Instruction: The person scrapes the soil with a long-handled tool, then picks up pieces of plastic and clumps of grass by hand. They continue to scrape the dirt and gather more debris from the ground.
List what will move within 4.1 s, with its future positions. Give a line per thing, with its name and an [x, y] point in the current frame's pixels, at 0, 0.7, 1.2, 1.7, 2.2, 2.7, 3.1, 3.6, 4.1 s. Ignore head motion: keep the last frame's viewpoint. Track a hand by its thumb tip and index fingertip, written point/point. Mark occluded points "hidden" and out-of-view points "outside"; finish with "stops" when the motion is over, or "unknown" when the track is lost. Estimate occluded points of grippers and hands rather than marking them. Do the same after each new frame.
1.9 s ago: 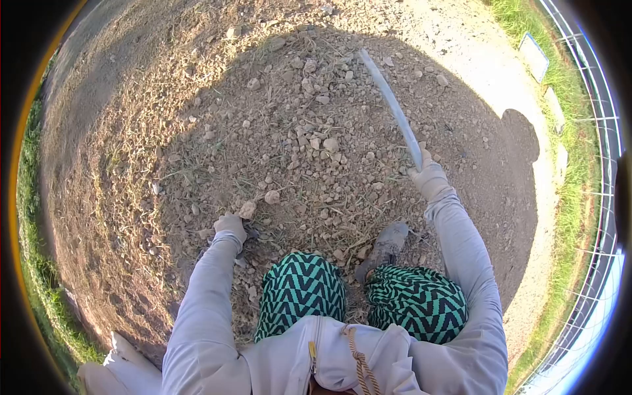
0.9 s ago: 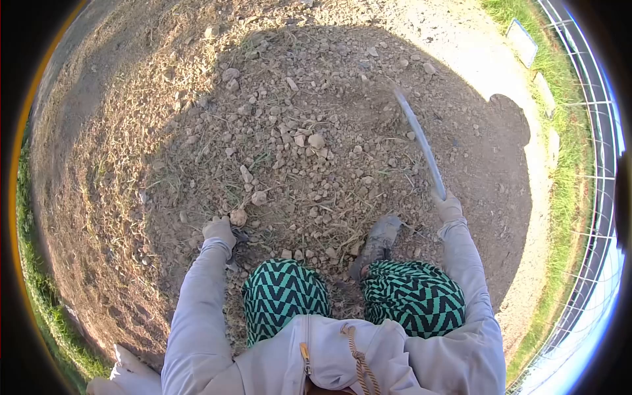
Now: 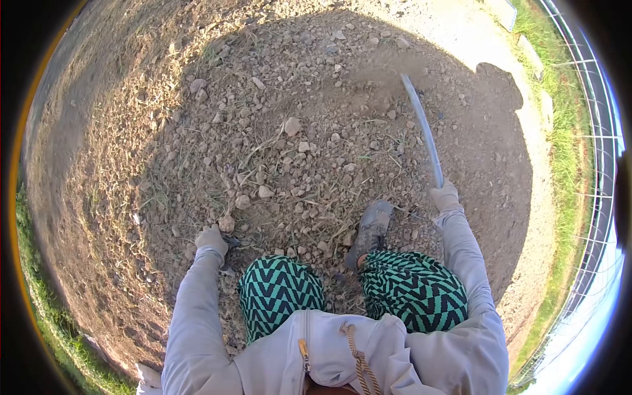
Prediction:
long gray metal pipe: [428, 136] [431, 146] [358, 186] [415, 197] [406, 189] [364, 153] [377, 95] [313, 96] [336, 73]
right hand: [432, 187]/[437, 180] [434, 195]/[437, 191] [394, 238]/[395, 230] [418, 252]/[420, 246] [418, 233]/[424, 226] [386, 208]/[393, 196] [383, 128]/[388, 113] [313, 110]/[313, 94] [333, 89]/[340, 75]

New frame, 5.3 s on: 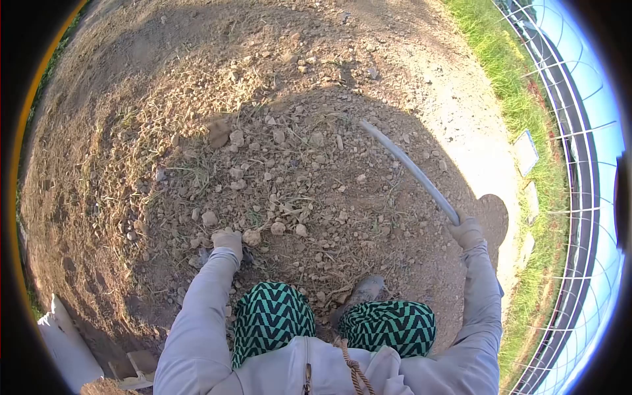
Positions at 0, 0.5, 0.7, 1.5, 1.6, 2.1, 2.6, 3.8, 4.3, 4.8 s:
long gray metal pipe: [437, 196] [476, 159] [474, 150] [421, 140] [404, 125] [382, 114] [390, 125] [441, 127] [436, 197] [436, 197]
bunch of black and gray plastic scraps: [243, 257] [243, 256] [242, 253] [242, 253] [243, 253] [200, 223] [252, 87] [289, 46] [271, 56] [272, 51]
dirt-covered plastic scrap: hidden hidden hidden [289, 57] [289, 57] [289, 57] [289, 57] [289, 57] [335, 62] outside
left hand: [236, 247]/[235, 237] [236, 242]/[236, 236] [236, 241]/[236, 235] [235, 247]/[234, 238] [236, 248]/[235, 237] [194, 230]/[181, 201] [245, 84]/[249, 75] [282, 39]/[288, 39] [262, 52]/[268, 50] [263, 47]/[268, 48]
right hand: [450, 226]/[455, 215] [466, 154]/[469, 151] [458, 142]/[463, 141] [419, 161]/[427, 155] [398, 132]/[407, 129] [386, 127]/[391, 125] [392, 138]/[397, 140] [432, 130]/[433, 126] [330, 78]/[336, 81] [366, 30]/[371, 33]

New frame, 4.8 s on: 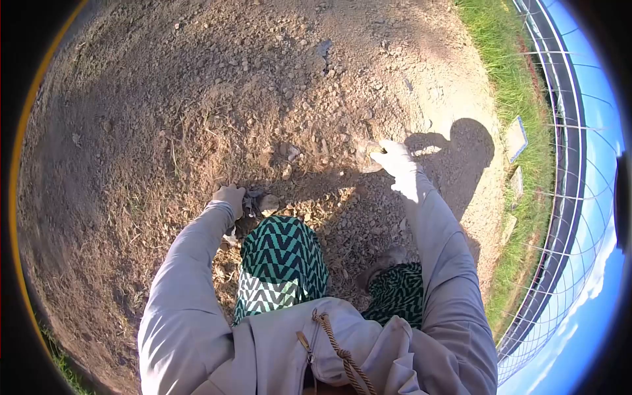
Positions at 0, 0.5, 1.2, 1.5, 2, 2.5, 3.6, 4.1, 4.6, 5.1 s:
bunch of black and gray plastic scraps: [250, 204] [248, 206] [253, 206] [306, 161] [256, 167] [255, 180] [252, 181] [295, 170] [300, 164] [252, 178]
dirt-covered plastic scrap: [368, 156] [353, 126] [307, 85] [291, 158] hidden hidden hidden hidden hidden hidden
dark gray plastic scrap: [323, 49] [323, 49] [322, 67] [299, 149] hidden hidden hidden hidden hidden hidden
left hand: [237, 208]/[240, 193] [239, 207]/[240, 192] [253, 211]/[241, 199] [308, 163]/[296, 134] [264, 177]/[245, 165] [263, 189]/[240, 175] [258, 191]/[237, 176] [298, 170]/[287, 160] [303, 166]/[292, 151] [259, 186]/[241, 179]
right hand: [374, 154]/[379, 148] [355, 124]/[355, 118] [304, 81]/[300, 74] [298, 162]/[287, 155] [343, 127]/[335, 109] [328, 166]/[315, 152] [366, 132]/[363, 126] [368, 140]/[369, 132] [335, 144]/[329, 134] [342, 82]/[341, 69]

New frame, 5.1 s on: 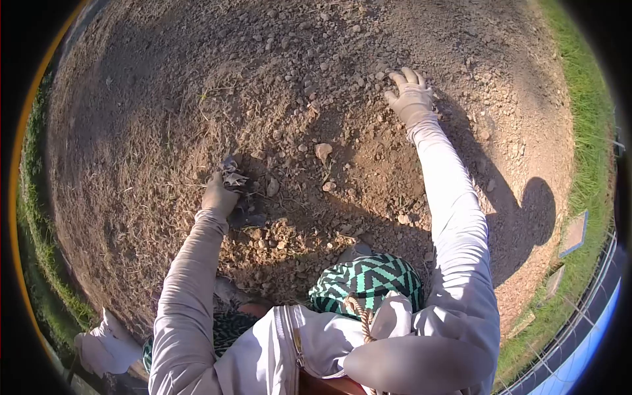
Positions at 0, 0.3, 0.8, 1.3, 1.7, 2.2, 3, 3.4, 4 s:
bunch of black and gray plastic scraps: [234, 179] [233, 179] [230, 181] [223, 183] [229, 183] [228, 184] [186, 224] [179, 211] [174, 208]
left hand: [237, 191]/[223, 176] [234, 192]/[220, 175] [239, 188]/[225, 173] [233, 190]/[216, 173] [234, 189]/[226, 173] [229, 193]/[216, 173] [190, 235]/[177, 218] [184, 219]/[179, 205] [170, 223]/[165, 206]
right hand: [388, 93]/[393, 74] [255, 109]/[265, 81] [368, 147]/[356, 137] [315, 195]/[303, 180] [442, 154]/[448, 138] [322, 220]/[306, 201] [242, 154]/[254, 128] [318, 170]/[310, 162] [211, 129]/[206, 120]

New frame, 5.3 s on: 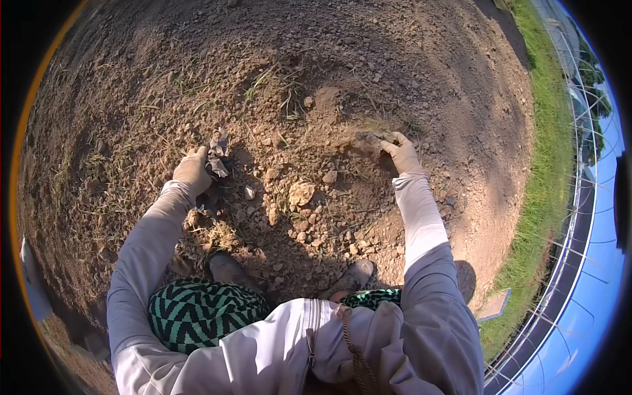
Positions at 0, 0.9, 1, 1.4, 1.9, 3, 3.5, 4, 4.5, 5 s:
bunch of black and gray plastic scraps: [216, 160] [223, 167] [205, 149] [197, 148] [195, 143] [251, 164] [158, 155] [155, 149] [154, 151] [159, 173]
clump of loose grass: [288, 96] [288, 96] [288, 96] [288, 96] [235, 127] [263, 105] [263, 105] [242, 118] [212, 103] [171, 80]
left hand: [204, 174]/[205, 152] [213, 176]/[215, 153] [197, 161]/[194, 139] [185, 166]/[184, 144] [187, 159]/[185, 140] [231, 175]/[244, 149] [151, 170]/[146, 155] [150, 163]/[145, 150] [147, 164]/[140, 140] [159, 185]/[150, 167]
right hand: [379, 141]/[384, 131] [374, 135]/[382, 130] [364, 120]/[375, 112] [283, 69]/[301, 56] [226, 113]/[223, 88] [270, 147]/[277, 133] [249, 77]/[257, 69] [213, 105]/[220, 95] [205, 80]/[207, 73] [149, 131]/[153, 121]

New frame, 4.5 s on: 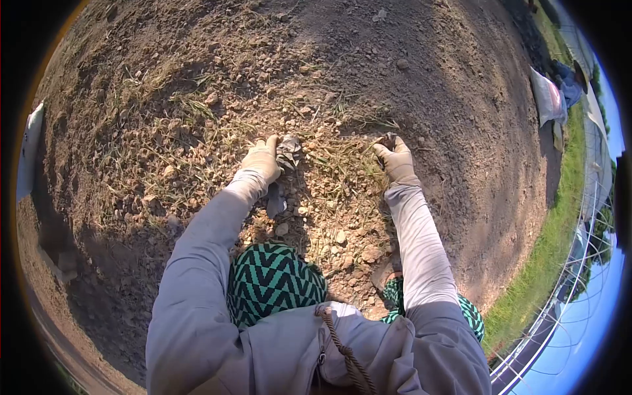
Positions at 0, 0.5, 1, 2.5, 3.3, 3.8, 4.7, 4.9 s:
bunch of black and gray plastic scraps: [286, 158] [282, 182] [283, 177] [277, 170] [278, 168] [279, 166] [288, 180] [289, 179]
clump of loose grass: [360, 158] [347, 117] [335, 129] [372, 138] [350, 140] [350, 145] [401, 148] [417, 149]
left hand: [272, 165]/[274, 135] [275, 192]/[273, 169] [276, 188]/[271, 165] [269, 176]/[264, 155] [272, 172]/[265, 155] [272, 173]/[265, 152] [278, 186]/[277, 162] [280, 186]/[278, 162]
right hand: [374, 144]/[378, 138] [297, 141]/[298, 129] [332, 143]/[328, 131] [411, 135]/[412, 119] [412, 118]/[415, 104] [388, 106]/[387, 97] [415, 153]/[420, 139] [429, 160]/[435, 147]

